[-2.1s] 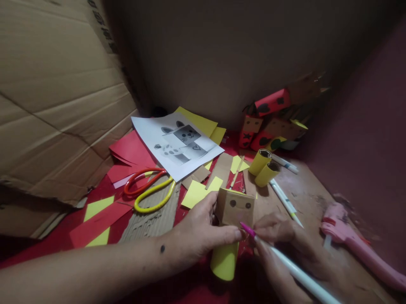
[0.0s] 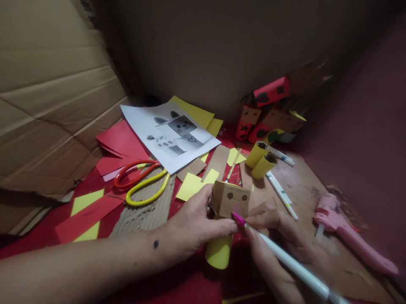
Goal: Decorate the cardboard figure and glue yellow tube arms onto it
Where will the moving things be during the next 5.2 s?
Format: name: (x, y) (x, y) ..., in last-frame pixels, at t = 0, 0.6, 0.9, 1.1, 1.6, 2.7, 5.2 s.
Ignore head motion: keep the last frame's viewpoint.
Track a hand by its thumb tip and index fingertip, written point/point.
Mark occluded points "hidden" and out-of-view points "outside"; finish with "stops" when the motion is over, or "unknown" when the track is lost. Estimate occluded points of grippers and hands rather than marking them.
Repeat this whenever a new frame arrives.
cardboard figure with box head and yellow tube body: (226, 221) (227, 222) (227, 222) (227, 222) (227, 222) (222, 218) (220, 215)
white dual-tip marker with pink end: (292, 263) (309, 265) (314, 265) (315, 265) (312, 264) (305, 262) hidden
left hand: (246, 230)/(237, 196) (247, 227)/(236, 196) (247, 224)/(236, 194) (247, 224)/(236, 194) (248, 223)/(237, 193) (242, 218)/(233, 192) (241, 216)/(232, 187)
right hand: (248, 226)/(249, 233) (261, 226)/(262, 232) (262, 225)/(265, 230) (263, 224)/(266, 232) (265, 226)/(264, 227) (261, 225)/(260, 226) unknown

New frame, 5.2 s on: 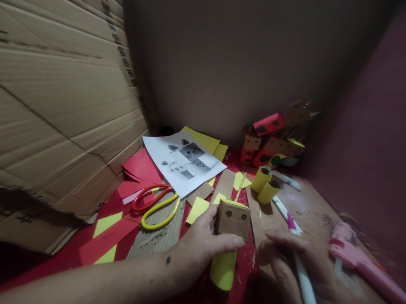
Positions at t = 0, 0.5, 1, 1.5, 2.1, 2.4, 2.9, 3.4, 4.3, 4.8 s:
cardboard figure with box head and yellow tube body: (230, 241) (230, 243) (230, 244) (230, 244) (231, 242) (230, 241) (229, 238) (233, 216) (246, 217) (247, 218)
white dual-tip marker with pink end: hidden (298, 268) (297, 268) (297, 266) (293, 258) (285, 248) (282, 234) (301, 227) (320, 224) (353, 300)
white marker cap: hidden hidden hidden outside (282, 302) (268, 278) (268, 260) (296, 260) (285, 240) outside
left hand: (249, 241)/(240, 212) (249, 244)/(241, 213) (249, 247)/(242, 213) (248, 242)/(242, 215) (247, 240)/(240, 214) (247, 239)/(241, 213) (246, 236)/(243, 209) (248, 242)/(240, 199) (257, 245)/(246, 200) outside

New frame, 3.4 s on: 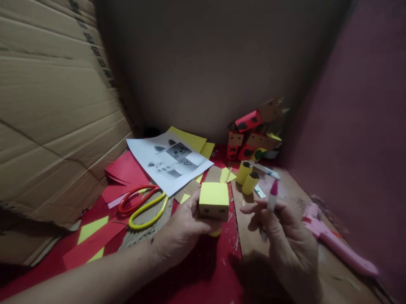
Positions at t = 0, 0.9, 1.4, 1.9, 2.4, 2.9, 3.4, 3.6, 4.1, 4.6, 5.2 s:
cardboard figure with box head and yellow tube body: (214, 207) (227, 207) (228, 208) (228, 208) (228, 208) (228, 206) (222, 215) (220, 217) (219, 223) stops
white dual-tip marker with pink end: (270, 209) (285, 205) (301, 258) outside (317, 224) (289, 217) (293, 228) (283, 234) (281, 236) (282, 242) (284, 244)
white marker cap: (265, 236) (258, 222) (255, 278) (230, 300) (217, 261) stops
left hand: (227, 227)/(222, 191) (235, 230)/(228, 192) (260, 287)/(253, 284) (238, 290)/outside (212, 234)/(205, 213) (226, 221)/(233, 175) (228, 209)/(223, 180) (226, 214)/(220, 181) (225, 220)/(220, 185) (225, 221)/(221, 187) (226, 219)/(221, 189)
right hand: (262, 210)/(254, 200) (276, 206)/(267, 213) (294, 254)/(283, 257) (348, 237)/(339, 246) (295, 215)/(288, 214) (278, 212)/(267, 214) (250, 203)/(253, 202) (243, 211)/(241, 211) (244, 215)/(241, 215) (244, 217)/(240, 217) (244, 221)/(241, 220)

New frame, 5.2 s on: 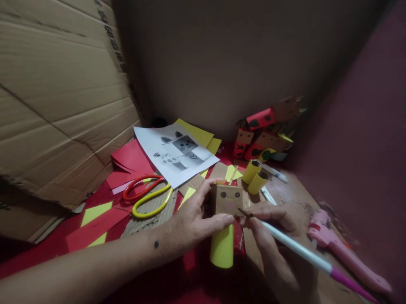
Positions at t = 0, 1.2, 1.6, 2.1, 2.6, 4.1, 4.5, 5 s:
cardboard figure with box head and yellow tube body: (226, 222) (226, 223) (225, 220) (221, 200) (220, 203) (221, 215) stops
white dual-tip marker with pink end: (299, 249) (301, 249) (307, 245) (262, 195) (283, 194) (288, 249) (289, 251) (290, 254)
left hand: (236, 217)/(230, 185) (235, 220)/(231, 186) (234, 218)/(226, 180) (228, 205)/(215, 167) (227, 204)/(217, 169) (234, 211)/(228, 184) (235, 214)/(228, 184) (235, 213)/(230, 187)
right hand: (254, 221)/(252, 220) (256, 222)/(253, 220) (261, 217)/(257, 223) (256, 200)/(251, 189) (287, 211)/(272, 193) (248, 214)/(246, 215) (248, 217)/(246, 218) (249, 217)/(245, 220)

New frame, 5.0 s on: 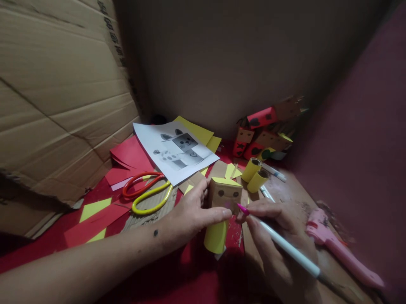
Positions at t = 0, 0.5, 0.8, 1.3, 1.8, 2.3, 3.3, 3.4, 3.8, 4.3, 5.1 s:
white dual-tip marker with pink end: (291, 250) (288, 248) (288, 248) (285, 247) (286, 247) (284, 247) (284, 246) (285, 248) (285, 248) (283, 246) (285, 249)

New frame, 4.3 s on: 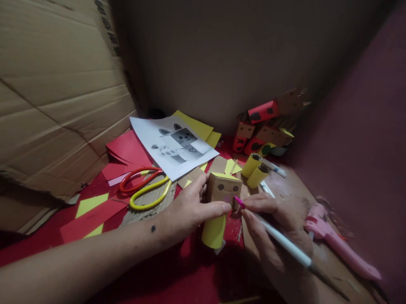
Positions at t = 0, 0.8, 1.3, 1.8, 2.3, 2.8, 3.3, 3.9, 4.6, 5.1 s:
white dual-tip marker with pink end: (284, 241) (287, 245) (284, 242) (289, 246) (286, 246) (286, 243) (289, 246) (291, 249) (293, 251) (277, 208)
right hand: (245, 211)/(245, 212) (246, 212)/(247, 216) (246, 212)/(245, 211) (248, 212)/(249, 216) (245, 214)/(244, 216) (247, 211)/(245, 211) (249, 213)/(248, 217) (250, 213)/(250, 215) (252, 213)/(250, 214) (263, 203)/(266, 179)

